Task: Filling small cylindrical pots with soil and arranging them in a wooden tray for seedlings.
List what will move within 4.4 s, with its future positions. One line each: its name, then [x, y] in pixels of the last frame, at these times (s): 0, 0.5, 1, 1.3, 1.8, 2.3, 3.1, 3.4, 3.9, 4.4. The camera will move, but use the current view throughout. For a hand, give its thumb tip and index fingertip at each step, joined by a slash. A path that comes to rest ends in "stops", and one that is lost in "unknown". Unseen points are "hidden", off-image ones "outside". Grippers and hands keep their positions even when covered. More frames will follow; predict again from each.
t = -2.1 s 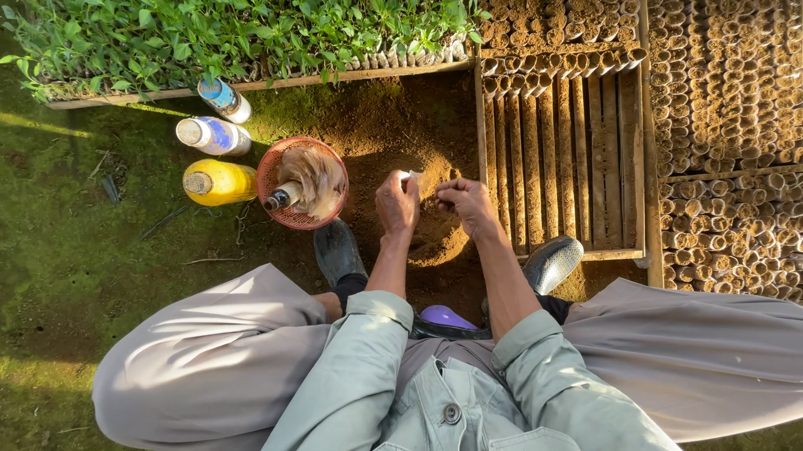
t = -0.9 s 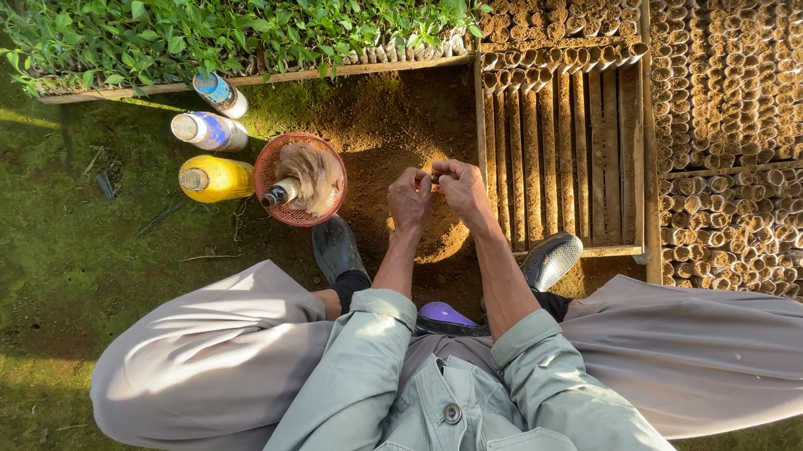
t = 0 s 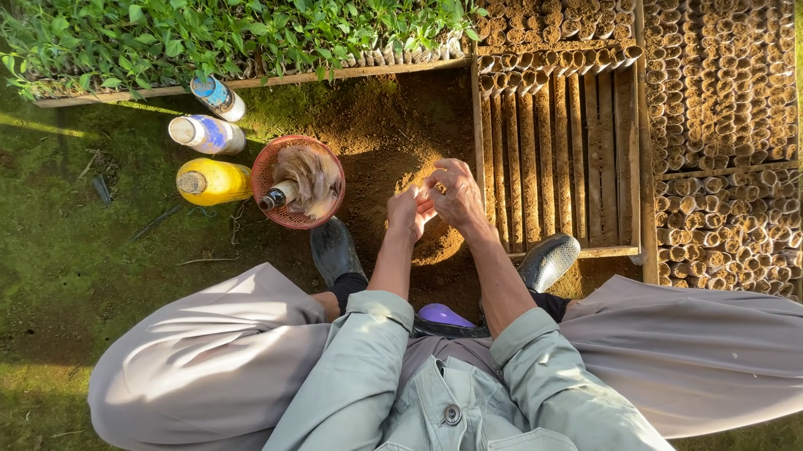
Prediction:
small translucent plastic seedling pot: [424, 193] [420, 191] [415, 184] [408, 178] [410, 174] [401, 176] [406, 175] [411, 174] stops
left hand: [409, 186]/[416, 191] [410, 175]/[419, 177] [401, 175]/[413, 174] [392, 170]/[408, 166] [397, 167]/[413, 163] [388, 167]/[404, 161] [389, 167]/[407, 161] [394, 165]/[410, 161] stops
right hand: [434, 188]/[431, 189] [426, 192]/[420, 182] [432, 177]/[426, 170] [434, 182]/[431, 180] [407, 174]/[424, 146] [419, 210]/[424, 197] [440, 176]/[441, 173] [426, 166]/[423, 162] [428, 170]/[416, 163] [430, 174]/[410, 167]

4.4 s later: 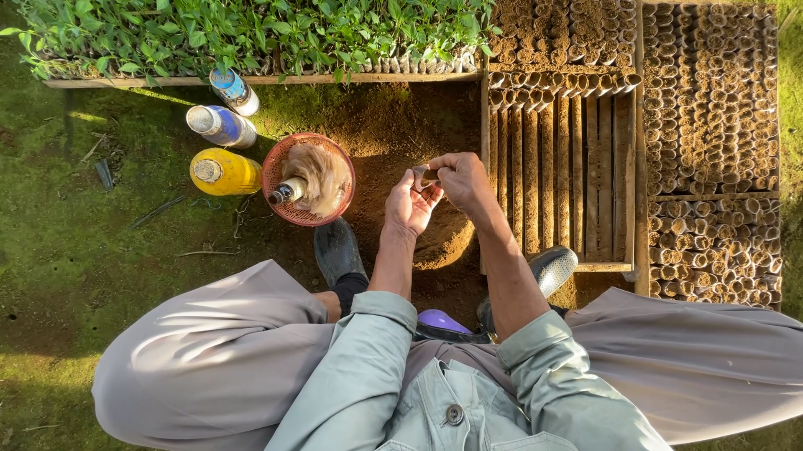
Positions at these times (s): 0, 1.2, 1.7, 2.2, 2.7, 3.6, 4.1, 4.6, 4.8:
left hand: [408, 171]/[423, 168] [415, 169]/[424, 173] [412, 168]/[424, 168] [389, 160]/[416, 157] [392, 161]/[416, 160] [403, 164]/[422, 163] stops
right hand: [445, 177]/[425, 169] [435, 185]/[431, 170] [434, 178]/[431, 173] [410, 237]/[421, 219] [433, 209]/[432, 203] [442, 165]/[432, 160] [446, 168]/[432, 159] [446, 175]/[430, 165] [435, 179]/[428, 179]

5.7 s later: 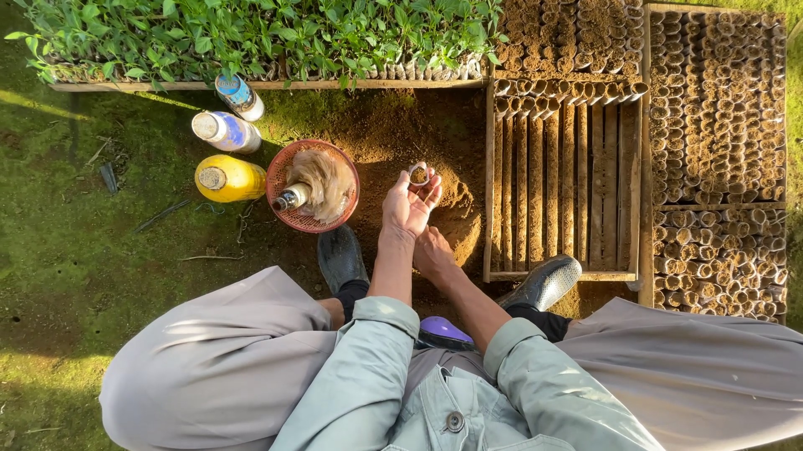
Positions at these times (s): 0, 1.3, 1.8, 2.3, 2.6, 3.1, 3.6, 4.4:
small translucent plastic seedling pot: [419, 175] [433, 176] [435, 176] [439, 179] [435, 181] [422, 176] [423, 176] [431, 176]
left hand: [402, 168]/[421, 164] [414, 169]/[432, 164] [418, 170]/[436, 171] [425, 171]/[439, 174] [420, 172]/[436, 176] [403, 172]/[423, 170] [405, 171]/[425, 167] [415, 172]/[430, 168]
right hand: [421, 243]/[424, 229] [453, 176]/[435, 169] [451, 174]/[451, 163] [440, 175]/[444, 167] [442, 175]/[448, 164] [426, 236]/[432, 222] [441, 218]/[438, 213] [450, 178]/[435, 169]

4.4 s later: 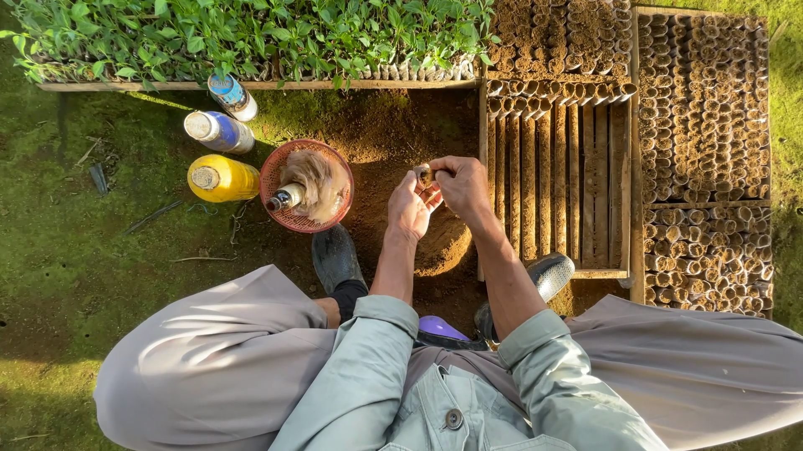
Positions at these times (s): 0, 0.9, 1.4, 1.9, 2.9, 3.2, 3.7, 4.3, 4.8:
small translucent plastic seedling pot: [424, 175] [415, 174] [418, 175] [423, 175] [428, 179] [439, 176] [502, 164] [551, 122] [544, 107]
left hand: [408, 171]/[423, 168] [397, 170]/[415, 166] [400, 170]/[418, 165] [406, 169]/[423, 165] [415, 166]/[428, 167] [425, 166]/[439, 167] [488, 151]/[496, 160] [548, 91]/[543, 111] [530, 87]/[532, 102]
right hand: [443, 176]/[428, 168] [414, 240]/[424, 227] [440, 215]/[436, 209] [443, 181]/[429, 170] [428, 169]/[441, 163] [439, 169]/[439, 164] [512, 152]/[511, 149] [549, 123]/[550, 117] [542, 106]/[542, 100]

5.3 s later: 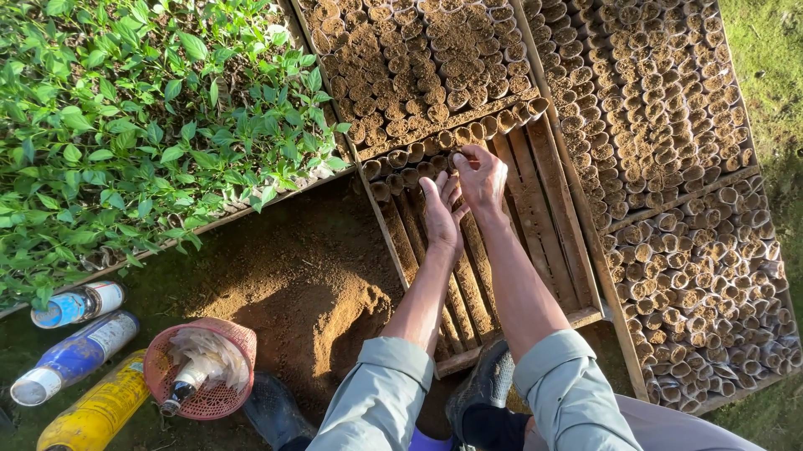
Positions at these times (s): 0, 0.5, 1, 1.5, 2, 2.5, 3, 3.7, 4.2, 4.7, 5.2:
small translucent plastic seedling pot: hidden hidden hidden hidden hidden hidden hidden [196, 367] [185, 375] [324, 348] [349, 340]
left hand: [418, 178]/[442, 170] [438, 175]/[442, 171] [430, 181]/[437, 175] [416, 200]/[425, 190] [397, 253]/[401, 248] [359, 330]/[360, 324] [314, 354]/[316, 347] [188, 423]/[205, 401] [197, 408]/[214, 387] [290, 351]/[322, 342] [343, 334]/[351, 338]
right hand: [459, 155]/[460, 150] [458, 156]/[459, 151] [464, 155]/[462, 156] [471, 157]/[468, 160] [463, 210]/[458, 209] [379, 325]/[377, 321] [353, 341]/[362, 344] [191, 372]/[202, 362] [186, 375]/[187, 373] [336, 346]/[334, 351] [370, 340]/[368, 331]

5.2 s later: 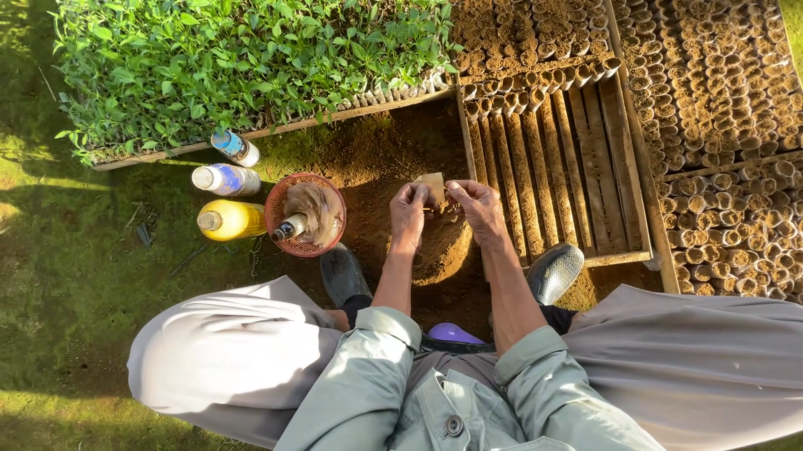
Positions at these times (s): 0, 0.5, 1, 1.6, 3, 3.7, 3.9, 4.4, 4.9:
small translucent plastic seedling pot: [430, 188] [435, 192] [440, 190] [442, 192] [434, 204] [433, 208] [429, 206] [407, 205] [406, 202]
left hand: [426, 185]/[431, 189] [420, 189]/[418, 191] [445, 199]/[442, 192] [436, 195]/[431, 192] [433, 197]/[434, 198] [427, 204]/[427, 207] [421, 205]/[421, 209] [402, 204]/[402, 204] [402, 204]/[404, 202]
right hand: [451, 183]/[448, 184] [446, 186]/[445, 189] [439, 188]/[445, 191] [442, 189]/[449, 192] [440, 202]/[441, 201] [438, 206]/[436, 203] [441, 203]/[439, 203] [409, 259]/[408, 246] [429, 219]/[428, 214]

